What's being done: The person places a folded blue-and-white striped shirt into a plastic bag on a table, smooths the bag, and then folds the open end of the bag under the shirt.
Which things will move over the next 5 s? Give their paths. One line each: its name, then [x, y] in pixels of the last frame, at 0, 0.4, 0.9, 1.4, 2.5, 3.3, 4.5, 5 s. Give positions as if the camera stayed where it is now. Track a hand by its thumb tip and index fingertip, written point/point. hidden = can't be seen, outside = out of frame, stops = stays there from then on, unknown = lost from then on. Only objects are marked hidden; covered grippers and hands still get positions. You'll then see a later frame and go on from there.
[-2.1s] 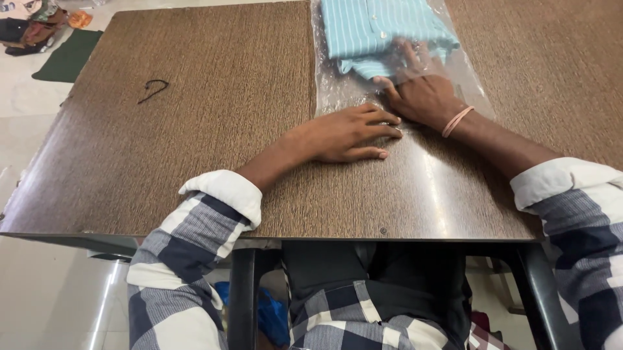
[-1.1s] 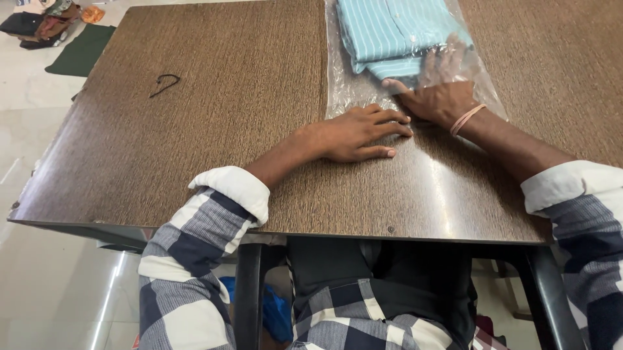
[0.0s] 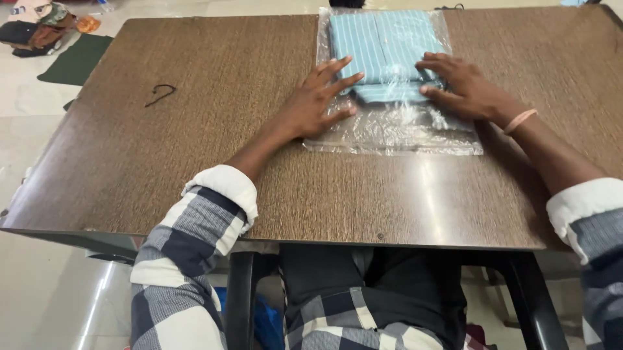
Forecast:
clear plastic bag with red logo: [388, 80] [389, 80] [390, 80] [390, 83] [392, 69] [391, 64] [396, 74] [394, 74]
left hand: [355, 110]/[361, 77] [351, 119]/[357, 87] [349, 122]/[356, 89] [342, 124]/[351, 91] [322, 100]/[331, 98] [324, 71]/[324, 75] [326, 96]/[331, 91] [325, 98]/[324, 58]
right hand: [425, 94]/[419, 67] [421, 106]/[418, 68] [419, 109]/[417, 70] [419, 109]/[417, 70] [462, 110]/[451, 99] [472, 74]/[463, 90] [473, 93]/[465, 85] [461, 100]/[465, 57]

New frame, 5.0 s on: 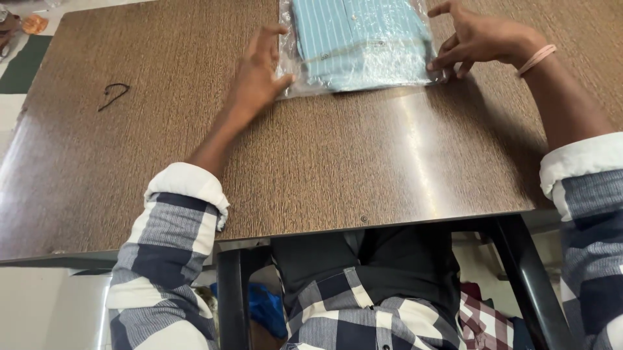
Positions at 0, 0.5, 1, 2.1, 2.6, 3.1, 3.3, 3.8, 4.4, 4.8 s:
folded blue-and-white striped shirt: [362, 41] [362, 41] [338, 26] [336, 29] [335, 29] [368, 11] [392, 5] [359, 108] [366, 118] [367, 122]
clear plastic bag with red logo: [360, 44] [358, 39] [343, 28] [339, 30] [338, 29] [364, 10] [390, 7] [360, 107] [366, 117] [367, 121]
left hand: [289, 79]/[281, 34] [322, 98]/[320, 65] [288, 51]/[288, 48] [291, 72]/[285, 64] [288, 74]/[287, 63] [270, 44]/[262, 31] [236, 10]/[255, 12] [257, 46]/[265, 59] [274, 65]/[267, 78] [277, 68]/[268, 77]
right hand: [435, 64]/[435, 15] [428, 74]/[411, 48] [426, 82]/[396, 41] [399, 83]/[377, 50] [401, 81]/[376, 50] [436, 0]/[432, 14] outside [429, 8]/[423, 27] [421, 35]/[424, 41] [418, 43]/[427, 41]

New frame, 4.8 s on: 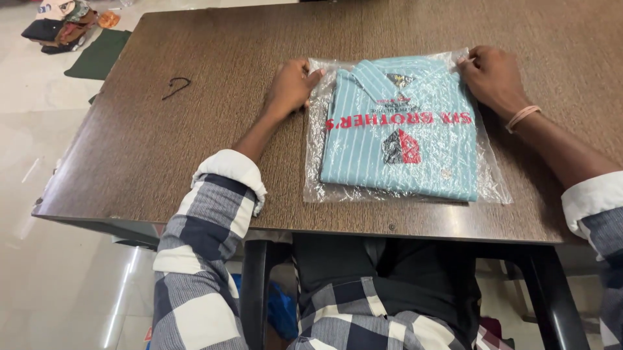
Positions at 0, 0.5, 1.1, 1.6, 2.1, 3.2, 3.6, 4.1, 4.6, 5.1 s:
left hand: [324, 71]/[314, 79] [322, 69]/[317, 76] [318, 73]/[312, 80] [316, 69]/[312, 84] [314, 70]/[307, 93] [318, 63]/[295, 53] [318, 65]/[295, 43] [318, 63]/[294, 54] stops
right hand: [460, 61]/[469, 60] [460, 66]/[468, 52] [456, 68]/[465, 56] [460, 70]/[466, 56] [456, 71]/[463, 57] [468, 66]/[500, 46] [467, 67]/[492, 57] unknown

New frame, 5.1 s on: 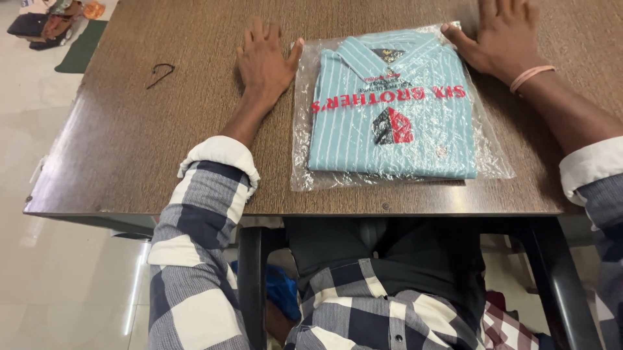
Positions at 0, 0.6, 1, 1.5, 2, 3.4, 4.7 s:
folded blue-and-white striped shirt: [392, 107] [392, 107] [392, 107] [390, 101] [420, 79] [394, 95] [383, 85]
clear plastic bag with red logo: [393, 108] [393, 108] [393, 108] [392, 103] [423, 80] [402, 96] [384, 98]
left hand: [301, 42]/[277, 30] [299, 38]/[274, 34] [310, 36]/[292, 28] [342, 68]/[334, 33] [327, 51]/[317, 11] [351, 84]/[348, 40] [328, 90]/[329, 49]
right hand: [451, 30]/outside [449, 29]/outside [438, 30]/outside [406, 66]/[407, 29] [461, 18]/[484, 10] [412, 56]/[421, 18] [425, 43]/[443, 23]

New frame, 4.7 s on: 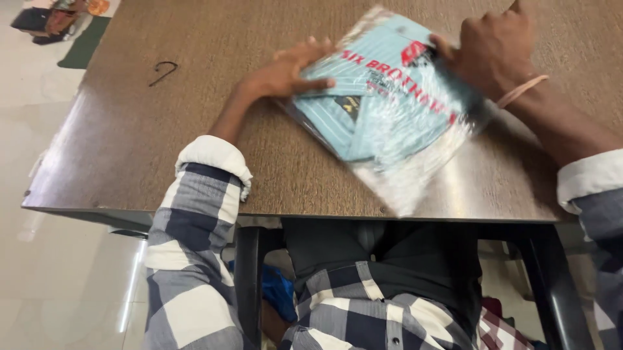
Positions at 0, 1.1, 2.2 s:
folded blue-and-white striped shirt: [387, 89] [395, 103] [400, 110]
clear plastic bag with red logo: [387, 102] [399, 105] [402, 110]
left hand: [332, 93]/[334, 51] [342, 72]/[325, 38] [343, 85]/[329, 46]
right hand: [430, 48]/[449, 28] [407, 72]/[404, 39] [415, 64]/[414, 44]

